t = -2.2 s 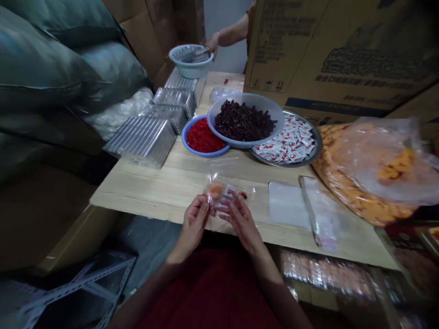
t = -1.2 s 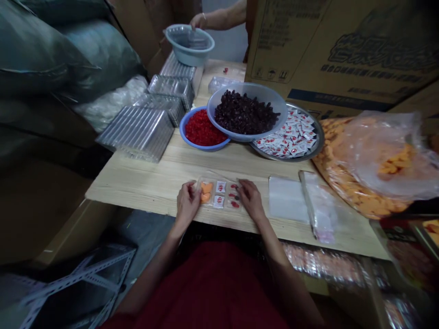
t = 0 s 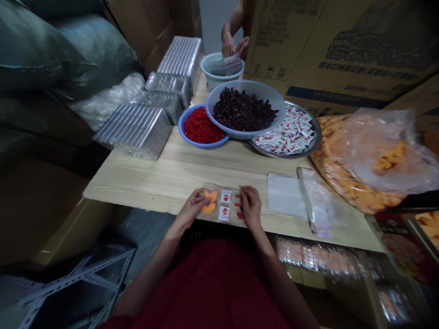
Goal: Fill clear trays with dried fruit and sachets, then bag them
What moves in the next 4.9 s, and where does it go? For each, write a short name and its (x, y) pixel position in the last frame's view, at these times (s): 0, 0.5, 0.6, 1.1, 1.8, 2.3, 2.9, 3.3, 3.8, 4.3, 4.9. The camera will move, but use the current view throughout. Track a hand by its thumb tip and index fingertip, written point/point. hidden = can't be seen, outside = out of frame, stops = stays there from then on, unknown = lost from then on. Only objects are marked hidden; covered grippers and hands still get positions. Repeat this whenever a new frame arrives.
clear tray filled with dried fruit and sachets: (224, 205) (231, 201) (232, 201) (213, 185) (227, 191) (235, 201) (242, 205) (244, 200) (247, 208) (246, 200) (243, 196)
clear plastic bag: hidden hidden hidden (253, 194) (257, 198) (264, 196) (281, 199) (280, 189) (286, 191) (284, 190) (283, 188)
left hand: (212, 199)/(208, 191) (221, 203)/(221, 193) (222, 203)/(222, 193) (205, 191)/(205, 182) (219, 194)/(217, 184) (228, 206)/(223, 194) (235, 206)/(231, 194) (240, 201)/(235, 194) (242, 211)/(237, 197) (239, 202)/(236, 195) (237, 200)/(231, 189)
right hand: (245, 193)/(240, 190) (251, 196)/(249, 189) (256, 196)/(255, 187) (251, 205)/(252, 199) (257, 196)/(261, 203) (265, 192)/(265, 197) (265, 191)/(262, 195) (266, 204)/(261, 204) (268, 190)/(264, 187) (271, 200)/(267, 193) (268, 186)/(266, 174)

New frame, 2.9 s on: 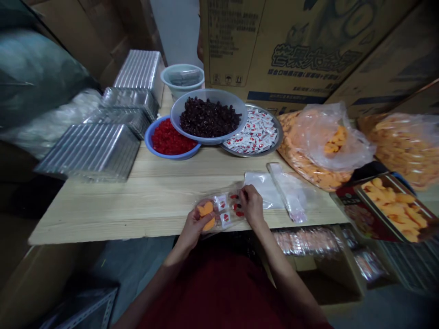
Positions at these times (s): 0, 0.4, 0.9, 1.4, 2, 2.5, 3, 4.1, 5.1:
clear tray filled with dried fruit and sachets: (222, 210) (224, 204) (227, 213) (225, 205) (221, 201) (226, 215) (224, 207) (230, 206) (237, 202)
clear plastic bag: (257, 196) (256, 187) (261, 187) (259, 187) (257, 185) (261, 190) (259, 188) (261, 194) (247, 200)
left hand: (214, 213)/(210, 202) (219, 207)/(215, 200) (222, 216)/(218, 203) (219, 208)/(216, 202) (215, 207)/(209, 197) (219, 218)/(215, 206) (218, 212)/(212, 203) (227, 210)/(224, 202) (218, 207)/(219, 203)
right hand: (242, 191)/(240, 196) (245, 204)/(241, 204) (245, 189)/(242, 188) (250, 199)/(245, 193) (243, 186)/(240, 175) (242, 190)/(239, 185) (243, 194)/(241, 183) (234, 195)/(231, 192) (228, 220)/(222, 204)

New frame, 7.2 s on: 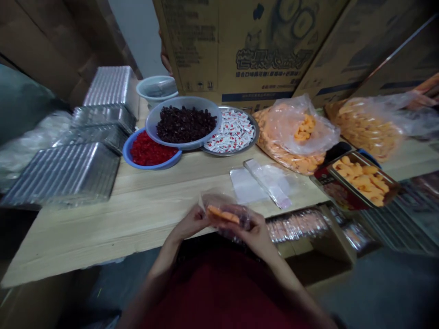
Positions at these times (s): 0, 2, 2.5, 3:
left hand: (218, 221)/(220, 215) (80, 196)/(77, 193) (46, 196)/(48, 204) (47, 198)/(49, 205)

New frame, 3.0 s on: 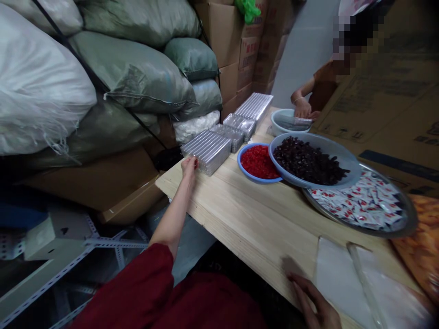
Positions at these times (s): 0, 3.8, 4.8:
stack of clear compartment trays: (228, 135) (217, 127) (212, 128)
right hand: (296, 290)/(290, 280) (227, 137)/(224, 139) (222, 132)/(223, 134)

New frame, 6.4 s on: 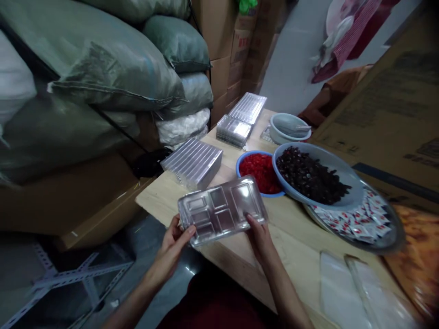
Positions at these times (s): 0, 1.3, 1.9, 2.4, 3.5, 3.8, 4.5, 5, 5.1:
stack of clear compartment trays: (222, 210) hidden (215, 188) (215, 188) (213, 188) (213, 187) (216, 189) stops
single clear compartment tray: hidden (262, 244) (262, 244) (262, 244) (262, 244) (262, 244) (275, 266) (288, 299) (289, 300)
left hand: (195, 226)/(192, 211) (172, 151)/(166, 146) (185, 148)/(182, 150) (190, 141)/(181, 136) unknown

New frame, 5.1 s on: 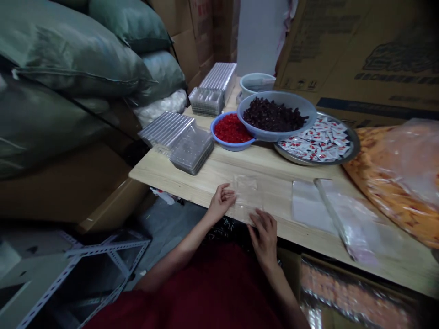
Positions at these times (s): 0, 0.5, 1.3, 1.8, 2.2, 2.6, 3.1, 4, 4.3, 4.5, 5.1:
single clear compartment tray: (246, 198) (256, 187) (256, 192) (268, 180) stops
red dried fruit piece: hidden hidden hidden hidden hidden hidden (277, 167) (265, 189) stops
dark dried fruit piece: hidden hidden hidden hidden hidden hidden (278, 169) (270, 192) stops
left hand: (237, 198)/(230, 186) (244, 193)/(240, 190) (235, 149)/(235, 143) (234, 129)/(232, 130) (272, 119)/(271, 116) (271, 118)/(274, 117) (277, 166)/(277, 166) (240, 142)/(241, 141) (241, 135)/(237, 135) (231, 116)/(231, 116) (271, 108)/(270, 108)
right hand: (251, 225)/(249, 214) (258, 224)/(266, 201) (264, 193)/(260, 187) (257, 211)/(256, 197) (251, 209)/(255, 193) (258, 219)/(261, 205) (259, 219)/(262, 205) (264, 220)/(267, 205) (270, 217)/(271, 206) (274, 217)/(273, 208) (279, 216)/(277, 209)

